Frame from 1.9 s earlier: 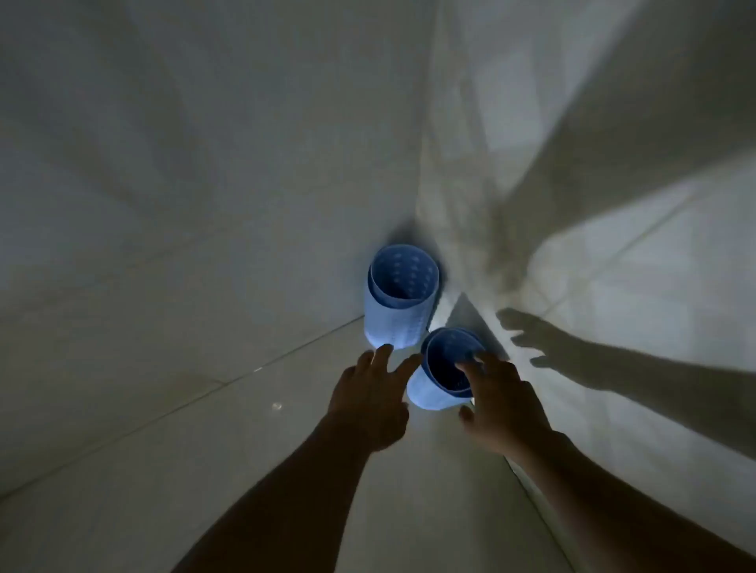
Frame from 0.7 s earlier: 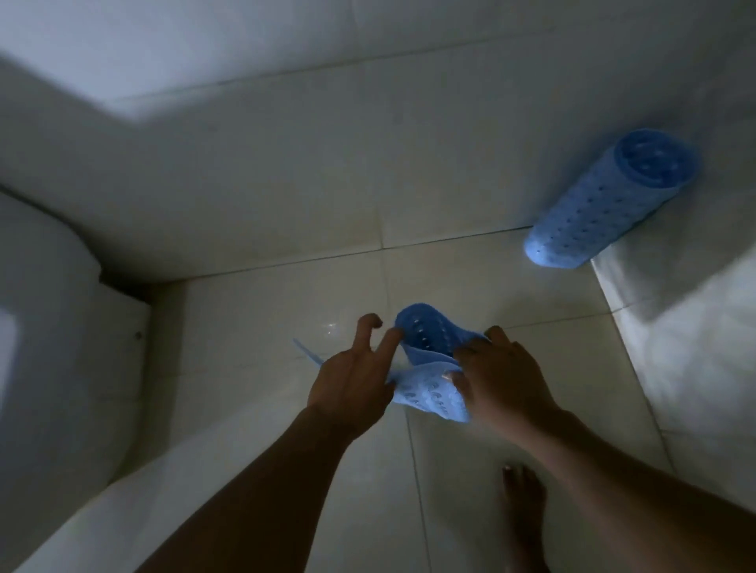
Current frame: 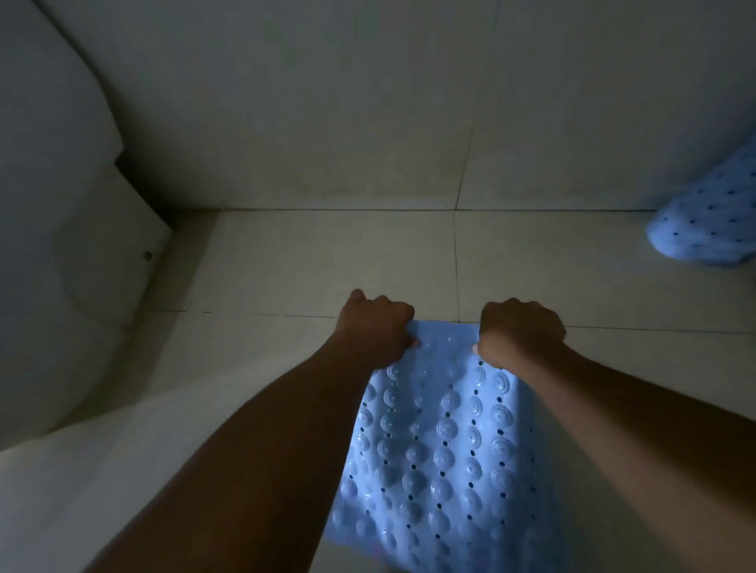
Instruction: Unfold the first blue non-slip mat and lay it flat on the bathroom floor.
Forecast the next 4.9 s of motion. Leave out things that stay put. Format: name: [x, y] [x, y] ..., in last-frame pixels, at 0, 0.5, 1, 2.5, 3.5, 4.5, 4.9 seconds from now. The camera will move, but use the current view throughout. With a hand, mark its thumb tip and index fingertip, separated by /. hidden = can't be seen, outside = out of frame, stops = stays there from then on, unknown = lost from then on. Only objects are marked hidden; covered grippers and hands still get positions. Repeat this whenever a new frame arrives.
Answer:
blue non-slip mat: [455, 443] [443, 456] [448, 464] [469, 466] [488, 447] stops
left hand: [415, 334]/[401, 320] [403, 396]/[387, 358] [393, 408]/[367, 371] [411, 443]/[390, 381] [411, 439]/[386, 381] [375, 379]/[351, 344] [376, 381]/[346, 345]
right hand: [488, 340]/[492, 326] [456, 333]/[481, 322] [483, 374]/[500, 382] [547, 395]/[610, 403] [560, 414]/[615, 409] [405, 378]/[419, 347] [406, 377]/[428, 345]

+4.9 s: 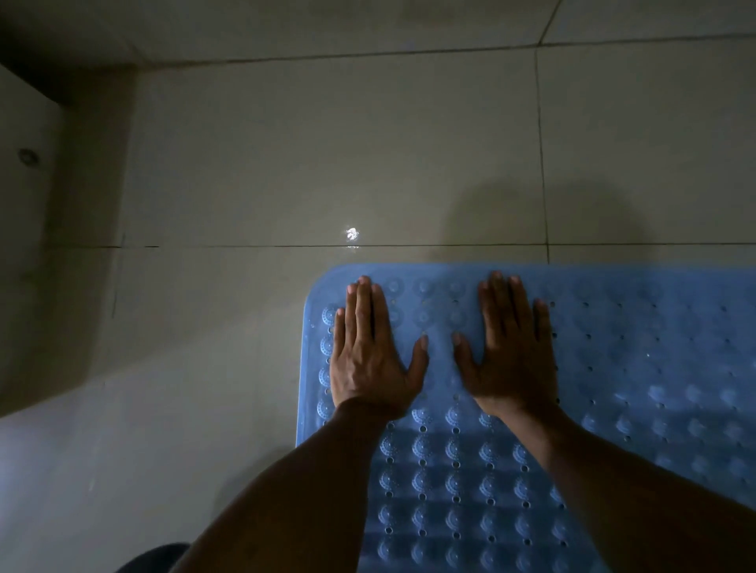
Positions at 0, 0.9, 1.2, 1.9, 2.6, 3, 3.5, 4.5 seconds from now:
left hand: [419, 337]/[370, 286] [573, 368]/[553, 303] [720, 368]/[700, 307] [704, 371]/[680, 307] [575, 482]/[555, 416] [531, 487]/[518, 431] [530, 482]/[519, 437] outside
right hand: [463, 330]/[495, 281] [697, 364]/[725, 317] outside [744, 347]/outside [662, 479]/[674, 422] [580, 475]/[601, 429] [575, 472]/[585, 438] outside

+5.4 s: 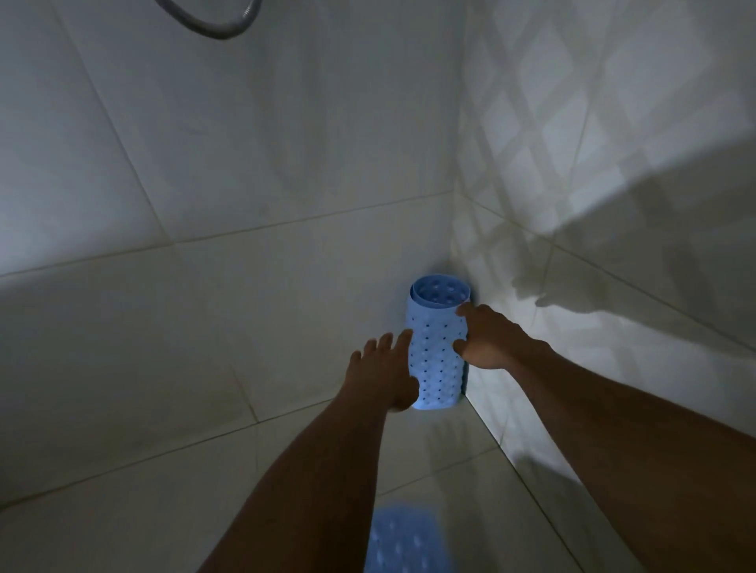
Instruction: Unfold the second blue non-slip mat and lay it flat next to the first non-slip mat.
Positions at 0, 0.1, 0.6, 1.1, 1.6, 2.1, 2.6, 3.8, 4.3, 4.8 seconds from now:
blue non-slip mat: [438, 343] [438, 343] [438, 338] [420, 372] [361, 461] [309, 553] outside outside outside outside
left hand: [411, 377]/[406, 325] [416, 368]/[410, 320] [424, 329]/[426, 295] [395, 328]/[395, 314] [336, 408]/[323, 377] [262, 529]/[247, 496] outside outside outside outside
right hand: [454, 341]/[458, 309] [455, 338]/[459, 306] [449, 317]/[449, 307] [425, 328]/[423, 319] [367, 396]/[368, 384] [300, 522]/[306, 526] outside outside outside outside

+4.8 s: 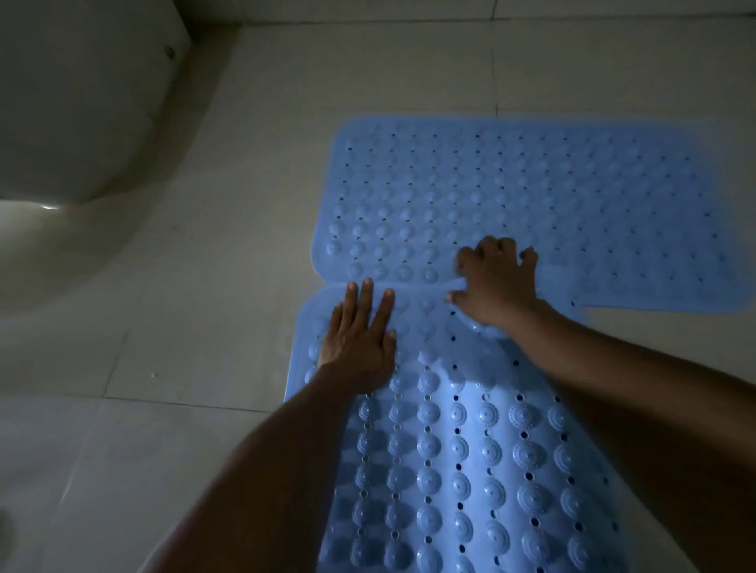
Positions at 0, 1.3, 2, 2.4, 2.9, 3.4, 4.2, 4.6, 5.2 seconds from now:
blue non-slip mat: [461, 431] [513, 444] [512, 454] [510, 452] [523, 453] [525, 449] [538, 443] [531, 441] [531, 441]
left hand: [391, 327]/[384, 286] [475, 381]/[426, 317] [482, 409]/[424, 328] [485, 407]/[424, 328] [487, 409]/[430, 328] [492, 409]/[430, 325] [493, 406]/[430, 325] [492, 409]/[430, 328] [445, 391]/[408, 329]
right hand: [447, 293]/[464, 268] [592, 350]/[581, 342] [628, 350]/[640, 343] [653, 323]/[628, 338] [666, 353]/[724, 361] [705, 354]/[710, 354] [745, 365]/outside [633, 384]/[682, 358] [581, 370]/[600, 332]

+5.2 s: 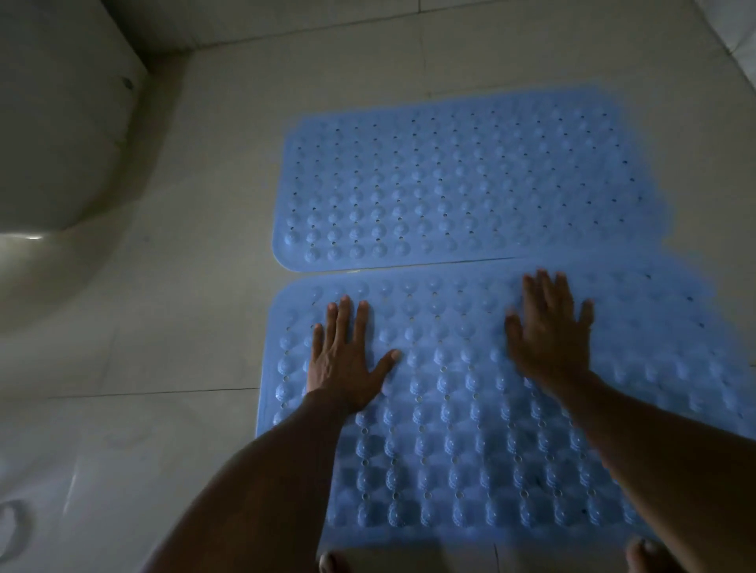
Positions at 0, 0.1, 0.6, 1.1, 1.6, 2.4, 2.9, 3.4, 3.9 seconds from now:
left hand: [396, 348]/[361, 300] [366, 345]/[330, 302] [345, 328]/[312, 291] [346, 332]/[312, 293] [353, 322]/[324, 280] [558, 313]/[549, 269] [558, 314]/[551, 273] [556, 320]/[551, 274] [503, 338]/[503, 293]
right hand: [514, 313]/[531, 279] [447, 311]/[456, 274] [371, 318]/[371, 283] [372, 318]/[369, 285] [415, 310]/[421, 273] [605, 293]/[620, 265] [607, 296]/[620, 269] [604, 298]/[617, 268] [560, 331]/[576, 301]

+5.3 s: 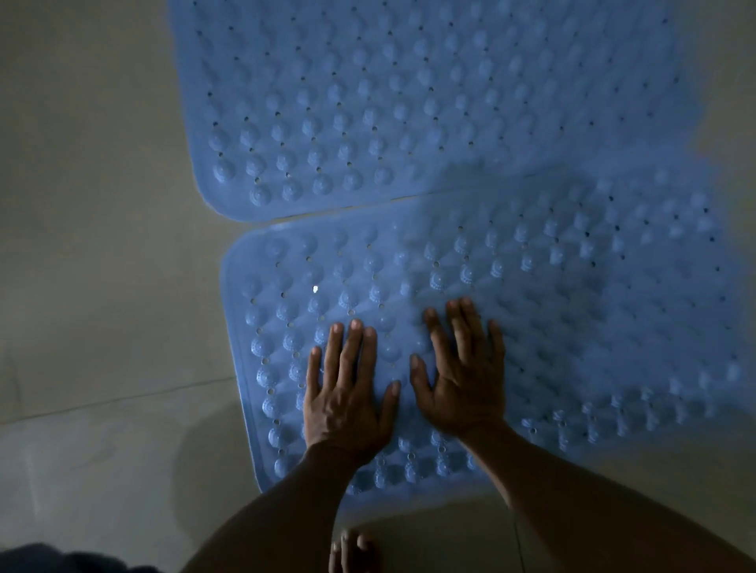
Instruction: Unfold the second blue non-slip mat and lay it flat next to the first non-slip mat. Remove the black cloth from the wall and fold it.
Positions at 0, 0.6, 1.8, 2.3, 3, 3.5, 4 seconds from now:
left hand: [390, 380]/[361, 330] [538, 370]/[530, 312] [588, 358]/[595, 302] [592, 335]/[612, 264] unknown
right hand: [420, 355]/[439, 309] [628, 345]/[653, 308] [630, 328]/[660, 293] [640, 304]/[676, 267] unknown

